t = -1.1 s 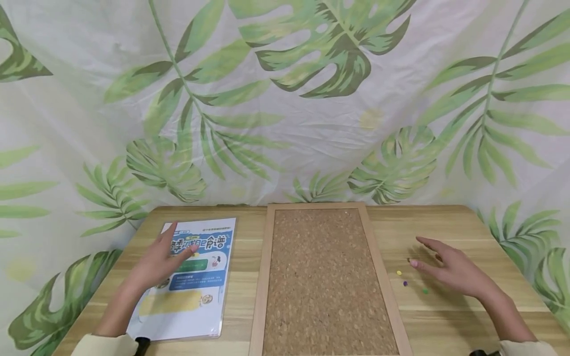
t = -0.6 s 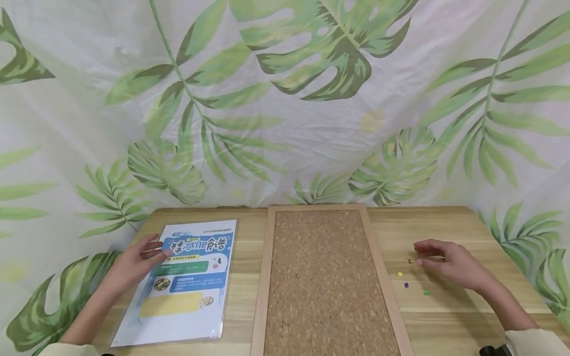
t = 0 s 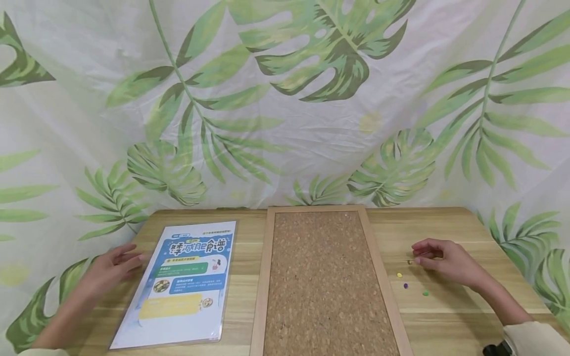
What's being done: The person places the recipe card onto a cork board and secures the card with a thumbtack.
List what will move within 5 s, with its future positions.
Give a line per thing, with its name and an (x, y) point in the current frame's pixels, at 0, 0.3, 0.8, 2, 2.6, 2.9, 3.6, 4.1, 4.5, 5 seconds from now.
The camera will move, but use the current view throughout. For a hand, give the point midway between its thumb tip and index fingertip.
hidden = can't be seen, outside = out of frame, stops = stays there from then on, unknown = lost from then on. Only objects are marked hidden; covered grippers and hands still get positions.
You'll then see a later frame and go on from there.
laminated recipe card: (183, 279) (183, 279) (183, 279) (189, 278) (187, 279) (187, 278) (189, 279) (189, 273) (194, 267) (220, 259)
left hand: (132, 248) (131, 250) (137, 259) (144, 267) (138, 263) (138, 262) (143, 263) (142, 257) (144, 253) (168, 245)

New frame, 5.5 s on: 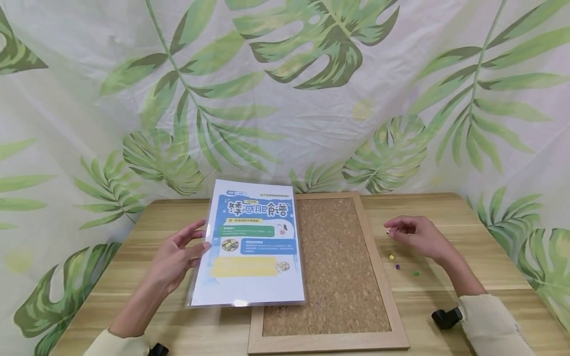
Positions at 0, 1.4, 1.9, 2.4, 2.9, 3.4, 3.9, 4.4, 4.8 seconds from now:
laminated recipe card: (251, 240) (309, 259) (316, 255) (321, 255) (321, 256) stops
white thumbtack: (388, 230) (375, 226) (367, 224) (356, 221) (335, 215) (320, 212) (309, 215) (296, 214) (288, 213)
left hand: (199, 230) (257, 248) (266, 246) stops
right hand: (376, 229) (363, 225) (356, 223) (346, 219) (325, 214) (309, 212) (299, 215) (286, 213) (280, 212)

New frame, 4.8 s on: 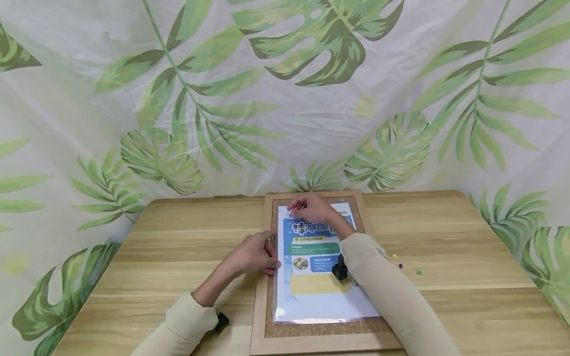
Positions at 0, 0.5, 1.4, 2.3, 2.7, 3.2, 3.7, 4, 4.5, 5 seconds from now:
right hand: (280, 212) (276, 211) (271, 209) (270, 207) stops

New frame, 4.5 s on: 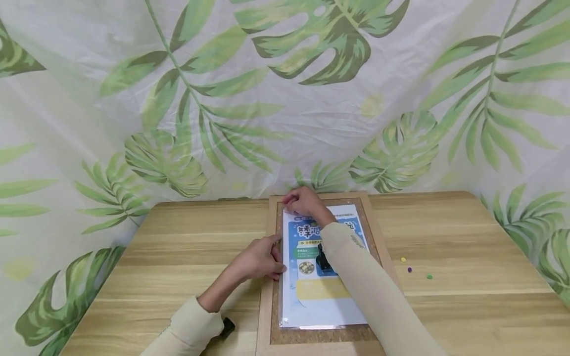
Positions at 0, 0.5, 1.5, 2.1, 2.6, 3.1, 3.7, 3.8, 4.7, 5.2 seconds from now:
right hand: (274, 205) (275, 206) (274, 205) (286, 210) (304, 209) (320, 213) (349, 225) (352, 227) (387, 243) (394, 247)

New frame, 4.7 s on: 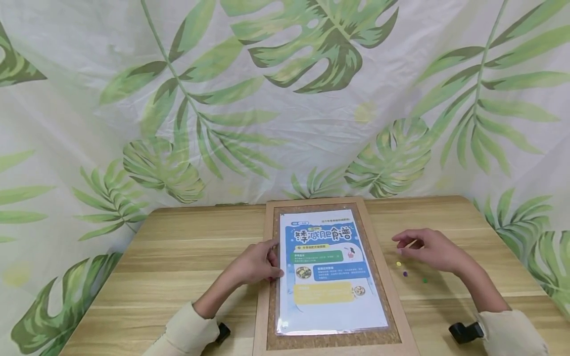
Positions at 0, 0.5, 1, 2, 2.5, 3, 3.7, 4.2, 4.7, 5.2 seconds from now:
green thumbtack: (425, 280) (425, 280) (425, 280) (425, 280) (424, 280) (423, 279) (417, 274) (402, 260) (385, 240) (369, 230)
right hand: (382, 246) (389, 250) (397, 260) (406, 273) (406, 278) (407, 279) (402, 274) (390, 258) (371, 242) (358, 231)

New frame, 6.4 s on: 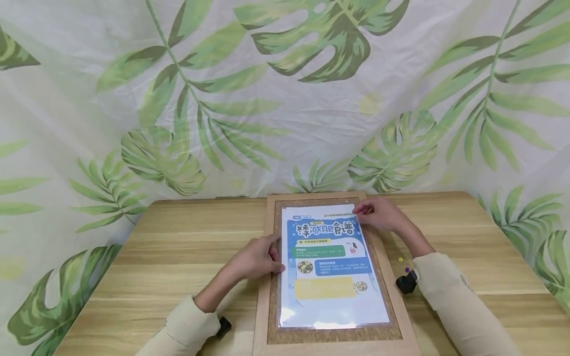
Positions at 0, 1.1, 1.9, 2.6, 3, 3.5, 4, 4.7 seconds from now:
green thumbtack: (355, 215) (354, 205) hidden hidden hidden (351, 204) stops
right hand: (344, 216) (341, 205) (339, 202) (340, 201) (342, 202) (345, 208) (352, 217) (364, 228)

